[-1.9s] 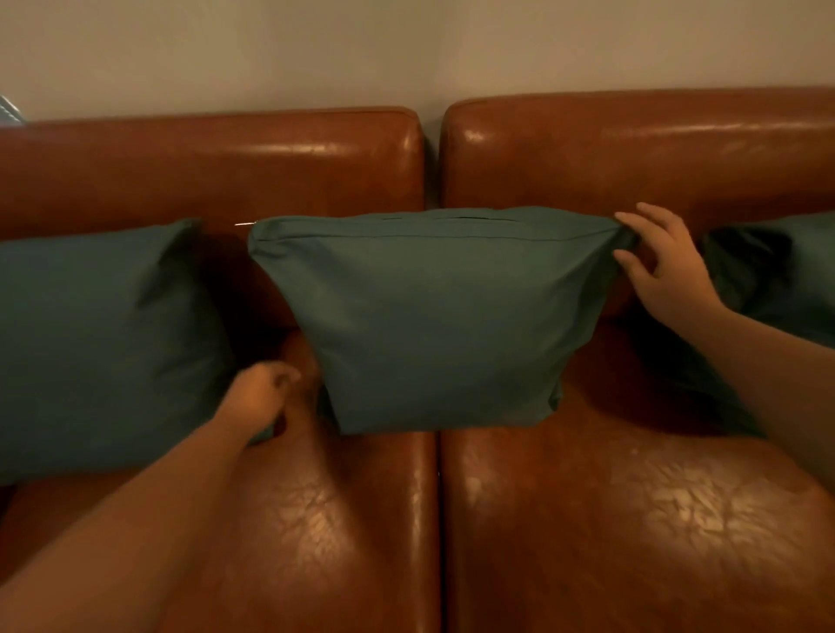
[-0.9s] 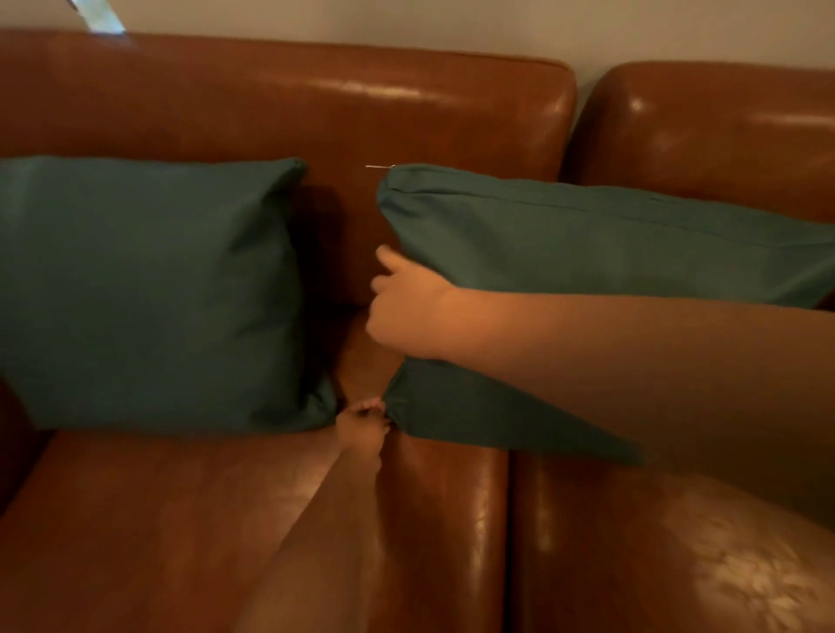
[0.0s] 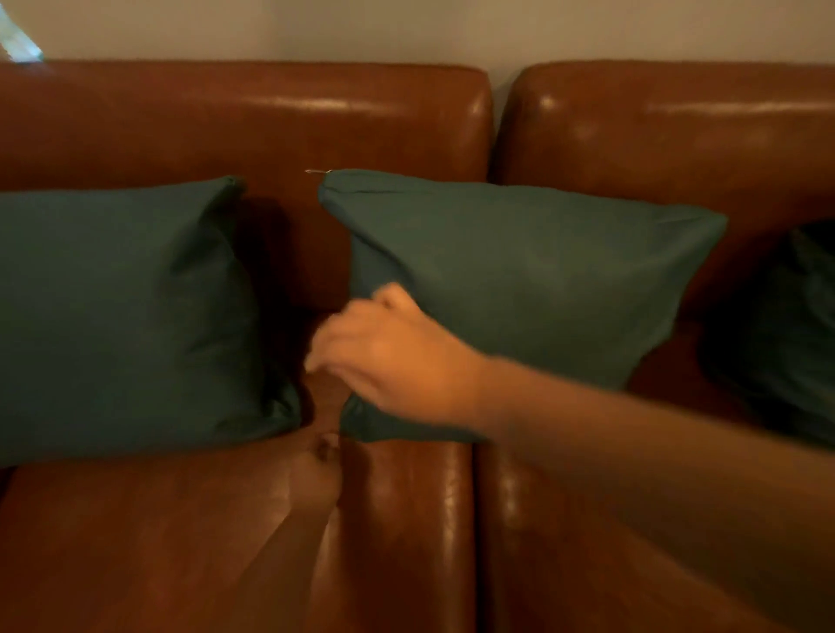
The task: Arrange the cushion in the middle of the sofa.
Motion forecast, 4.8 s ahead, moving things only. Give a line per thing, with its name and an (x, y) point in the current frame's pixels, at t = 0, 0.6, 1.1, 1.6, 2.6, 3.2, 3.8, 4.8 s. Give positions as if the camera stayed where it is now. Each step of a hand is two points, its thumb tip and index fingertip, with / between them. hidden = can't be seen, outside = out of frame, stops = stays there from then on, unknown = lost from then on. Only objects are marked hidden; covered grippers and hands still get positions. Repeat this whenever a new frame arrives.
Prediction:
teal square cushion: (502, 303) (518, 314) (507, 312) (528, 309) (509, 285) (515, 302) (510, 305) (507, 307)
left hand: (335, 436)/(343, 443) (319, 184)/(339, 214) (316, 179)/(309, 185) (414, 223)/(386, 176) (485, 274)/(473, 207) (476, 236)/(456, 190) (381, 187)/(381, 193) (377, 191)/(379, 198)
right hand: (340, 358)/(314, 364) (708, 262)/(718, 247) (706, 210)/(697, 212) (696, 229)/(704, 190) (542, 253)/(545, 198) (600, 253)/(585, 218) (690, 186)/(682, 188) (765, 271)/(771, 241)

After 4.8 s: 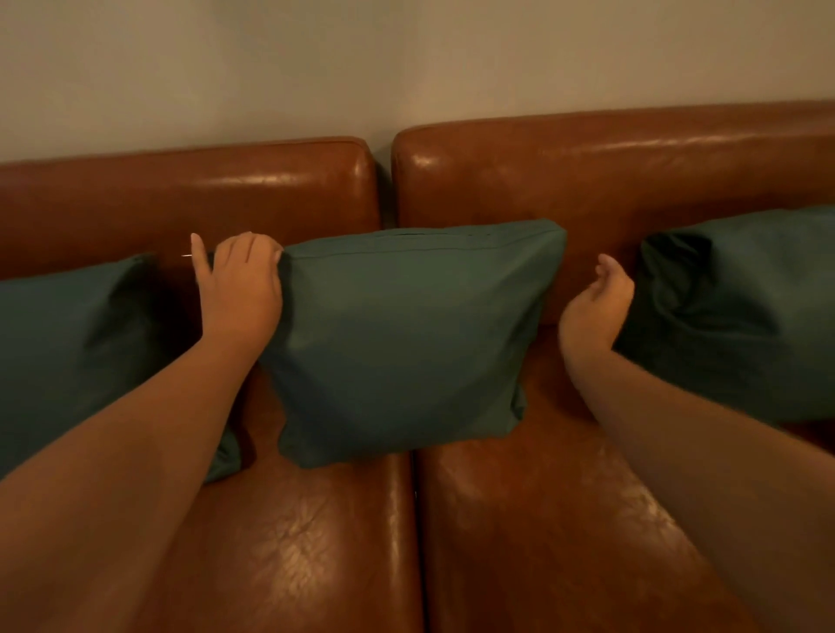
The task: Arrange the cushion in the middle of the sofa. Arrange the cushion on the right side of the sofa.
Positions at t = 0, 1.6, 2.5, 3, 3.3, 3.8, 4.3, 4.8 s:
teal square cushion: (397, 339) (392, 339) (390, 337) (398, 339) (364, 347) stops
teal square cushion: (744, 313) (744, 313) (744, 313) (744, 313) (744, 313) outside outside outside
left hand: (264, 255)/(270, 260) (263, 256)/(268, 258) (303, 292)/(288, 248) (363, 335)/(365, 284) (404, 291)/(392, 263) (686, 269)/(678, 279) (695, 256)/(687, 258) (651, 247)/(653, 244)
right hand: (602, 284)/(607, 258) (510, 403)/(504, 398) (530, 355)/(548, 338) (450, 329)/(451, 284) (585, 284)/(597, 241) (813, 247)/(786, 212) (755, 241)/(729, 211) (771, 223)/(749, 230)

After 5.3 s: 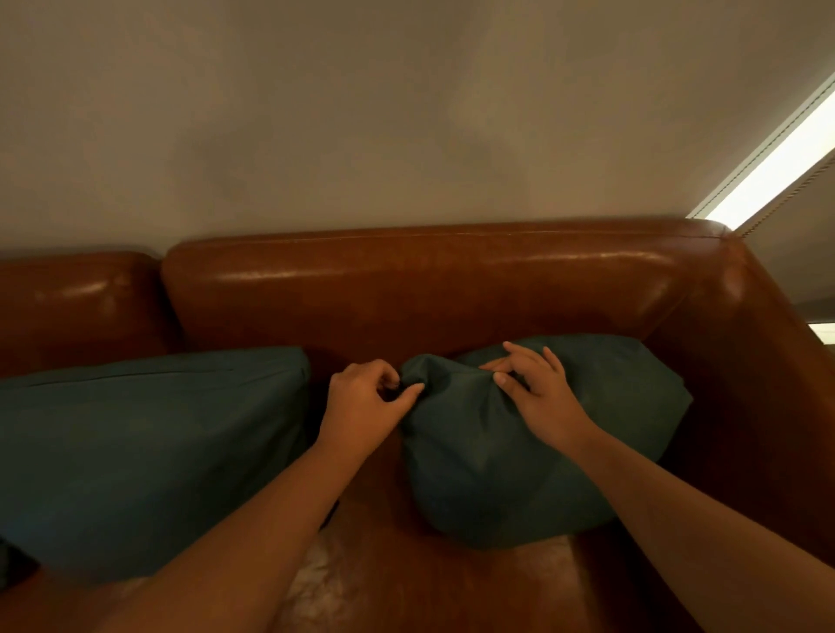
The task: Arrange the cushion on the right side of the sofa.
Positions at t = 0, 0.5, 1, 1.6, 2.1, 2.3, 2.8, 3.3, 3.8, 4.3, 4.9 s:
teal square cushion: (535, 437) (530, 433) (521, 433) (478, 431) (430, 435) stops
left hand: (419, 387)/(398, 390) (410, 374)/(392, 350) (414, 393)/(394, 380) (517, 315)/(498, 324) (641, 362)/(622, 358) (642, 366)/(625, 367) (657, 368)/(638, 371) (668, 362)/(654, 344) (667, 333)/(670, 319) (653, 354)/(662, 332) (648, 348)/(647, 328)
right hand: (498, 375)/(495, 384) (492, 375)/(481, 382) (487, 380)/(472, 379) (644, 354)/(626, 346) (642, 370)/(630, 376) (639, 371)/(632, 377) (629, 368)/(621, 376) (702, 304)/(711, 312) (656, 358)/(660, 346) (657, 351)/(651, 336) (676, 360)/(672, 350)

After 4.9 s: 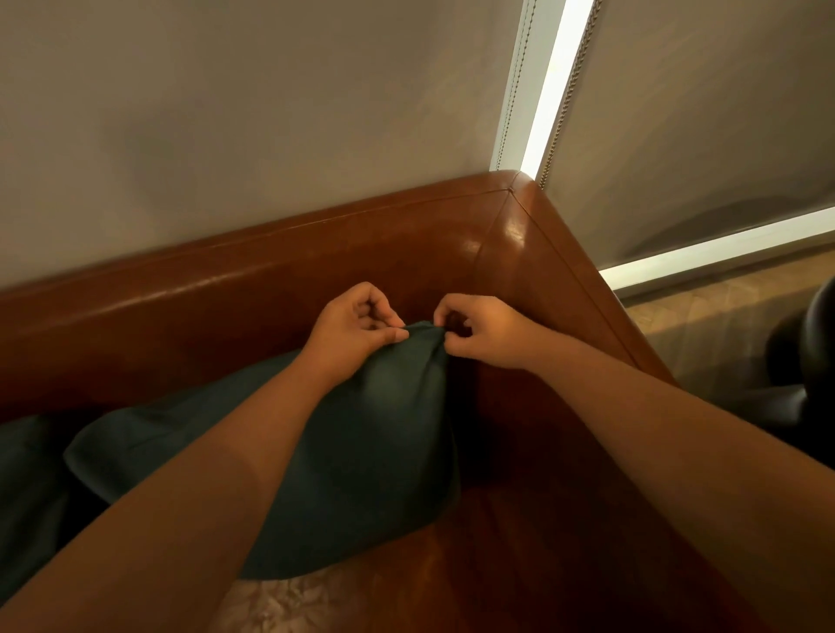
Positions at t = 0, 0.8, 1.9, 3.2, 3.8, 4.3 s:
teal square cushion: (298, 457) (299, 458) (260, 444) (261, 445) (259, 448) (255, 454)
left hand: (403, 335)/(389, 316) (432, 346)/(428, 326) (287, 309)/(295, 301) (398, 474)/(400, 455) (405, 451)/(409, 446) (366, 481)/(376, 475)
right hand: (441, 341)/(435, 331) (439, 331)/(435, 337) (440, 459)/(429, 449) (463, 490)/(458, 485) (451, 494)/(449, 491) (456, 495)/(450, 488)

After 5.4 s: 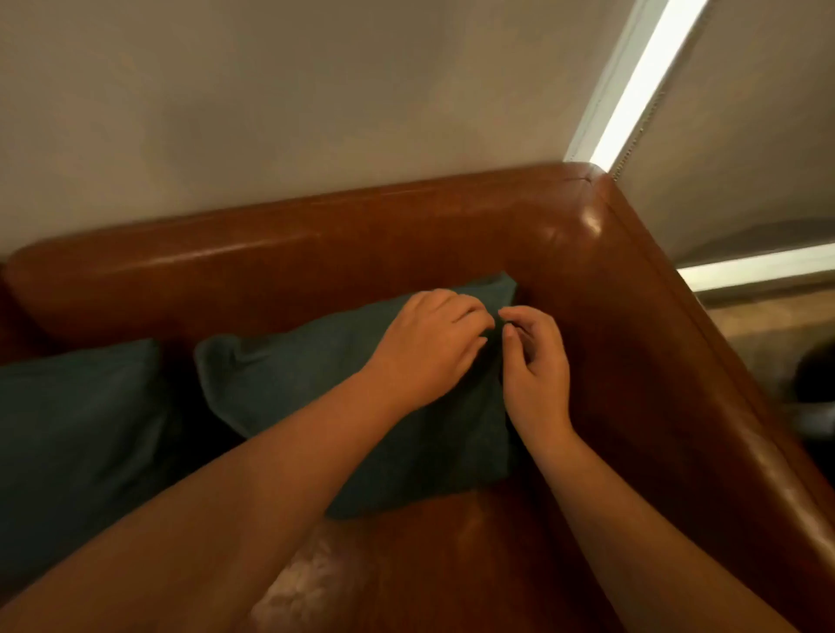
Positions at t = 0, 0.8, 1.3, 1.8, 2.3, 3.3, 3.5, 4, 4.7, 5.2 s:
teal square cushion: (372, 398) (390, 393) (398, 391) (389, 395) (373, 411) (380, 409) (367, 411) (357, 421) (393, 393) (397, 398)

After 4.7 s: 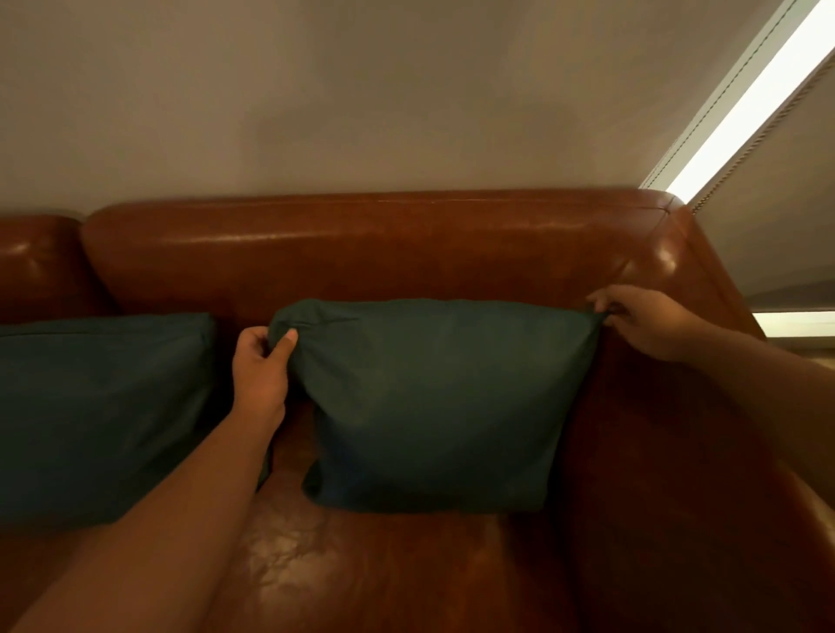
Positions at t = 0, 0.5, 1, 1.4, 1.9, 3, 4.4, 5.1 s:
teal square cushion: (437, 402) (440, 408) (440, 408) (444, 405) (448, 406) (445, 388) (447, 386) (443, 396)
left hand: (292, 332)/(281, 334) (287, 329)/(287, 327) (266, 346)/(270, 327) (280, 335)/(280, 332) (334, 395)/(330, 382) (454, 382)/(436, 326) (323, 298)/(310, 268) (280, 307)/(277, 298)
right hand: (613, 317)/(597, 317) (577, 317)/(581, 315) (611, 351)/(585, 322) (622, 338)/(620, 306) (578, 384)/(581, 355) (481, 357)/(501, 319) (580, 332)/(594, 301) (592, 319)/(584, 295)

